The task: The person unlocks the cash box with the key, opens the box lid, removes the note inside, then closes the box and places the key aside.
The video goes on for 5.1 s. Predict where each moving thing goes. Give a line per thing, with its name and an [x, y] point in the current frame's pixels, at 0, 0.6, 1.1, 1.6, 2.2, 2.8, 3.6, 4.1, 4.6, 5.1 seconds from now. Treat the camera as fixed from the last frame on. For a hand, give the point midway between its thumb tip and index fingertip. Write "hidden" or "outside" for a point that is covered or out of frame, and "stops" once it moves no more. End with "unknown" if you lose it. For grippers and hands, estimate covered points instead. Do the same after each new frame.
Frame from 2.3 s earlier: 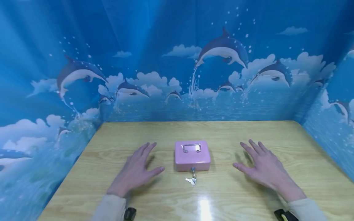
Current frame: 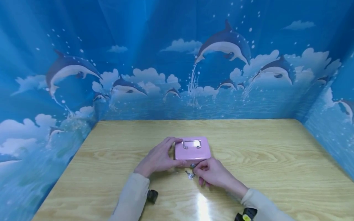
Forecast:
left hand: [184, 151] [185, 151] [183, 151] [179, 151] [179, 154] [178, 154] [178, 150] [178, 145] [178, 135] [178, 128]
right hand: [193, 173] [196, 173] [206, 168] [211, 158] [207, 155] [206, 156] [206, 149] [207, 143] [207, 134] [205, 127]

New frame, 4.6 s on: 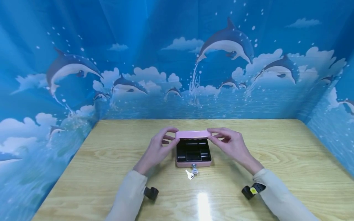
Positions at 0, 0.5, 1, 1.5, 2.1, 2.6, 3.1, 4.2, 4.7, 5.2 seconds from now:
black plastic coin tray: [193, 151] [193, 151] [193, 151] [193, 151] [193, 151] [193, 151] [191, 150] [191, 148] [197, 150] [204, 150]
left hand: [179, 135] [179, 127] [179, 125] [177, 128] [175, 150] [178, 153] stops
right hand: [208, 134] [207, 126] [206, 120] [205, 121] [209, 133] [195, 151] [190, 153] [190, 152] [196, 152] [206, 152]

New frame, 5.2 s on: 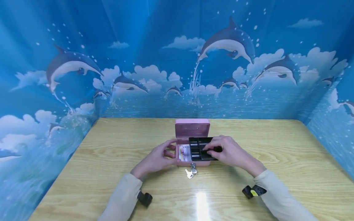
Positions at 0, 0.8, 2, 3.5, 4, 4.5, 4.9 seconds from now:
black plastic coin tray: [205, 149] [226, 147] [235, 133] [236, 126] stops
right hand: [205, 152] [226, 150] [236, 135] [234, 129] [223, 141] [212, 146] [205, 147]

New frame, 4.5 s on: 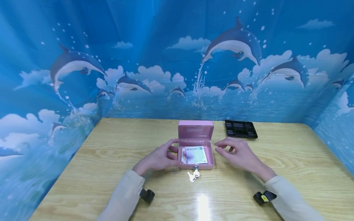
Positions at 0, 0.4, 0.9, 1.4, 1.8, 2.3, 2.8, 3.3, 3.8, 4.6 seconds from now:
folded pale blue-white banknote: [195, 155] [195, 155] [195, 155] [194, 155] [193, 154] [195, 154] [196, 152] [201, 148] [212, 147] [231, 149]
right hand: [215, 148] [208, 150] [202, 152] [198, 153] [198, 152] [201, 149] [202, 146] [208, 140] [219, 138] [238, 140]

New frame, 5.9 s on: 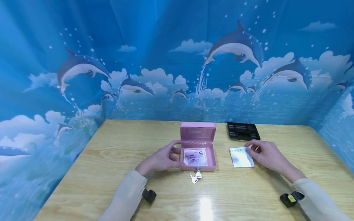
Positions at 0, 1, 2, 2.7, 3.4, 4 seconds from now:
right hand: [245, 149] [239, 147] [215, 149] [205, 153] [200, 155] [202, 156]

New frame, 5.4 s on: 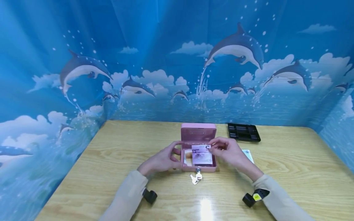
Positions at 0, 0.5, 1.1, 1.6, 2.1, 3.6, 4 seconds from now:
folded purple 5 banknote: [202, 155] [206, 153] [214, 150] [225, 147] [237, 149] [267, 156] [266, 159]
right hand: [208, 149] [213, 146] [222, 143] [233, 140] [244, 142] [271, 148] [271, 150]

